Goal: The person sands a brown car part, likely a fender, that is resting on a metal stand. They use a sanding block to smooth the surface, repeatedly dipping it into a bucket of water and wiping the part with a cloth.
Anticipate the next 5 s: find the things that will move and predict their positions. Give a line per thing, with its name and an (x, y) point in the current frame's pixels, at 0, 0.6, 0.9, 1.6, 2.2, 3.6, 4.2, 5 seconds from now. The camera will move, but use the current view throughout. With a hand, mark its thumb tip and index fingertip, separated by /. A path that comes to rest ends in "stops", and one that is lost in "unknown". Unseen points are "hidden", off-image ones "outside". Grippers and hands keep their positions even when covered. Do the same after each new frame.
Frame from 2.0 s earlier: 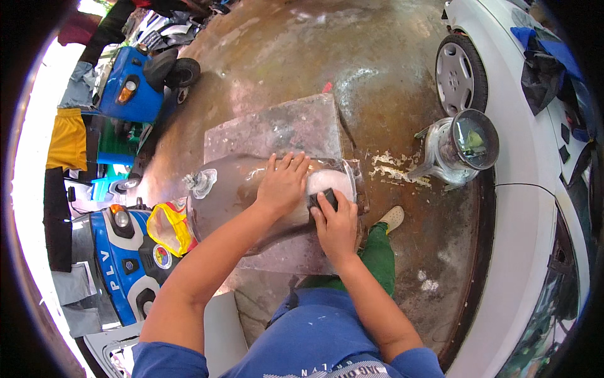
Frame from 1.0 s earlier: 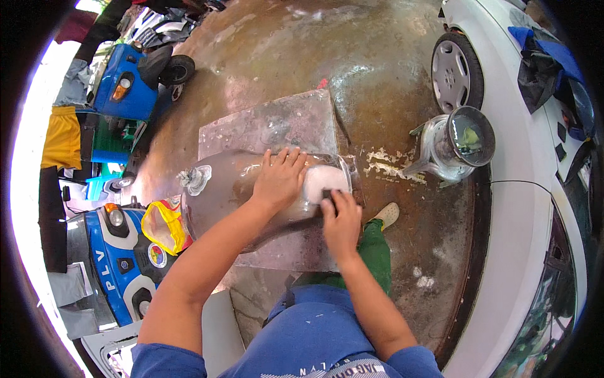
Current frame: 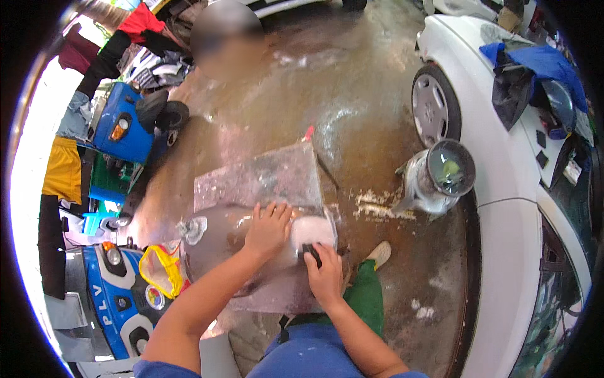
black sanding block: (311, 253) (317, 249) (320, 240) (317, 247) (330, 225) (323, 249) (322, 220) (349, 277)
left hand: (287, 224)/(288, 207) (289, 224)/(288, 207) (289, 224)/(289, 207) (289, 224)/(287, 208) (288, 223)/(288, 207) (286, 225)/(286, 209) (288, 223)/(288, 206) (298, 234)/(295, 207)
right hand: (312, 253)/(319, 243) (316, 247)/(324, 240) (315, 244)/(321, 238) (316, 246)/(322, 240) (326, 227)/(331, 223) (321, 248)/(326, 240) (317, 225)/(324, 216) (348, 283)/(354, 271)

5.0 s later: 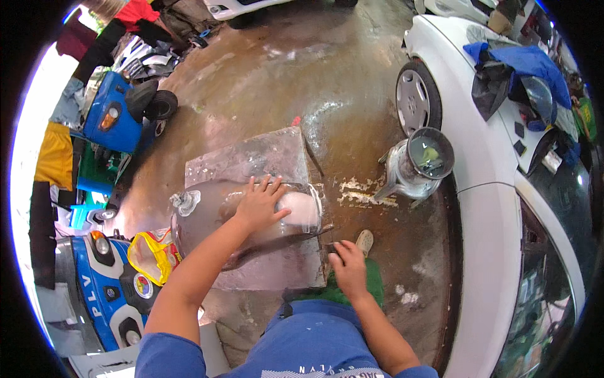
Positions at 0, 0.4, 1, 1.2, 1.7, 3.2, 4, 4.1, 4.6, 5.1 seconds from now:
black sanding block: (335, 250) (427, 261) (474, 271) (466, 279) (456, 315) hidden (441, 317) (441, 320) (409, 334) (407, 328)
light green cloth: (429, 157) (429, 157) (429, 157) (429, 157) (429, 157) (411, 142) (256, 200) (264, 194) (252, 192) (250, 189)
left hand: (287, 209)/(284, 185) (313, 223)/(302, 190) (315, 254)/(308, 226) (317, 269)/(307, 246) (428, 175)/(427, 164) (399, 116)/(389, 119) (271, 222)/(256, 190) (266, 224)/(253, 192) (249, 214)/(246, 185) (250, 208)/(244, 180)
right hand: (335, 256)/(340, 244) (424, 263)/(429, 252) (470, 273)/(474, 265) (464, 280)/(467, 275) (454, 312)/(453, 311) (459, 300)/(459, 301) (440, 310)/(442, 307) (436, 312)/(439, 309) (411, 325)/(414, 324) (409, 321)/(412, 320)

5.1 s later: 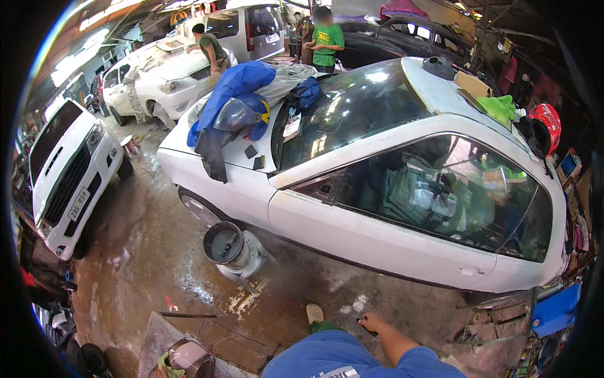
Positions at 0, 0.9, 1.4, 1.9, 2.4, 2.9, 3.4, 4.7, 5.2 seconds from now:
black sanding block: (366, 326) (365, 319) (364, 317) (364, 304) (367, 295) (380, 328) (360, 295) hidden (226, 243)
light green cloth: (170, 367) (175, 362) (182, 361) (192, 362) (223, 313) (218, 245) (227, 246) stops
left hand: (182, 376)/(162, 364) (185, 373)/(168, 366) (190, 362)/(177, 356) (197, 368)/(189, 360) (219, 308)/(212, 303) (199, 224)/(202, 228) (201, 290)/(195, 289) unknown
right hand: (358, 323)/(363, 319) (355, 318)/(361, 313) (356, 315)/(360, 311) (355, 302)/(359, 297) (359, 291)/(362, 288) (374, 319)/(377, 319) (349, 292)/(355, 287) (242, 245)/(241, 242) (226, 247)/(223, 241)

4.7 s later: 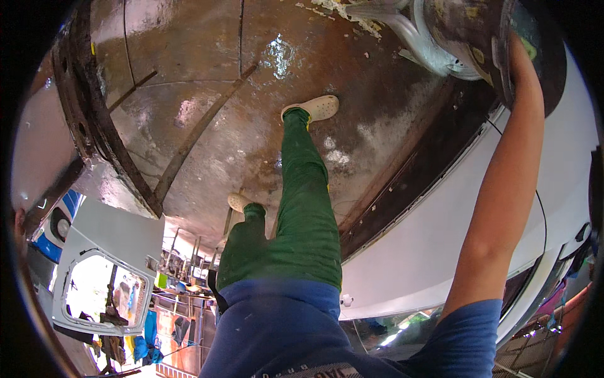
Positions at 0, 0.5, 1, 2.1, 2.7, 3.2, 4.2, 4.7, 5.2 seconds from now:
brown motorcycle fuel tank: (42, 142) (58, 115) (48, 103) (51, 96) (51, 101) (51, 92) (75, 83) (82, 118) (61, 143)
black sanding block: hidden (533, 65) (83, 134) hidden (45, 128) (63, 70) (127, 132) (164, 199) (75, 189)
right hand: (482, 42)/(484, 37) (527, 65)/(535, 56) (66, 157)/(96, 100) unknown

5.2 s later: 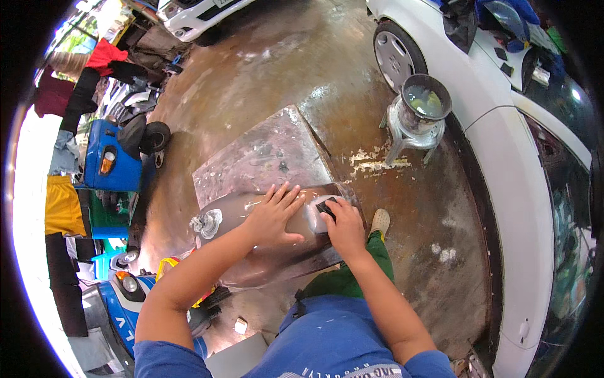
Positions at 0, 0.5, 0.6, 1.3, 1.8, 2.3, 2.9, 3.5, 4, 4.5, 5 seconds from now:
brown motorcycle fuel tank: (269, 236) (268, 236) (267, 236) (266, 235) (264, 237) (265, 236) (266, 235) (272, 232) (278, 228) stops
black sanding block: (327, 208) (324, 214) (323, 200) (334, 198) (323, 209) (336, 199) (341, 200) (338, 202) (330, 206) (339, 205) (338, 208)
right hand: (325, 217)/(331, 203) (319, 226)/(323, 210) (317, 217)/(320, 201) (328, 212)/(332, 198) (319, 216)/(323, 202) (329, 210)/(334, 198) (337, 207)/(341, 198) (334, 210)/(336, 199) (328, 216)/(331, 205) (336, 215)/(338, 206) (341, 217)/(342, 208)

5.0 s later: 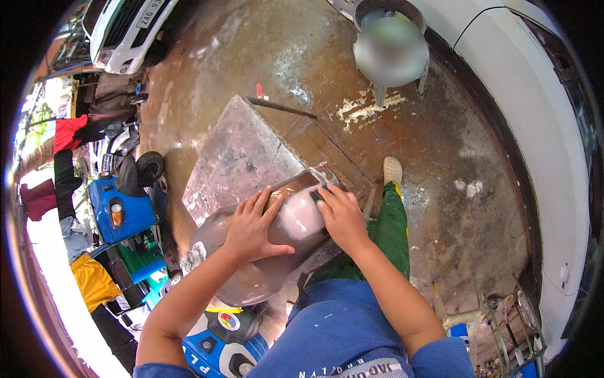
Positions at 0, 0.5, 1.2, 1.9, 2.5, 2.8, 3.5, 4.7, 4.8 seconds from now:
black sanding block: (318, 197) (326, 209) (308, 208) (299, 202) (309, 211) (310, 213) (316, 185) (313, 194) (312, 194)
left hand: (292, 252)/(280, 196) (292, 252)/(280, 197) (294, 250)/(281, 195) (302, 240)/(281, 186) (308, 237)/(286, 184) stops
right hand: (324, 208)/(324, 194) (328, 213)/(328, 199) (313, 213)/(313, 199) (299, 213)/(295, 197) (308, 217)/(303, 202) (311, 220)/(308, 204) (313, 198)/(314, 183) (316, 202)/(318, 188) (312, 204)/(315, 190)

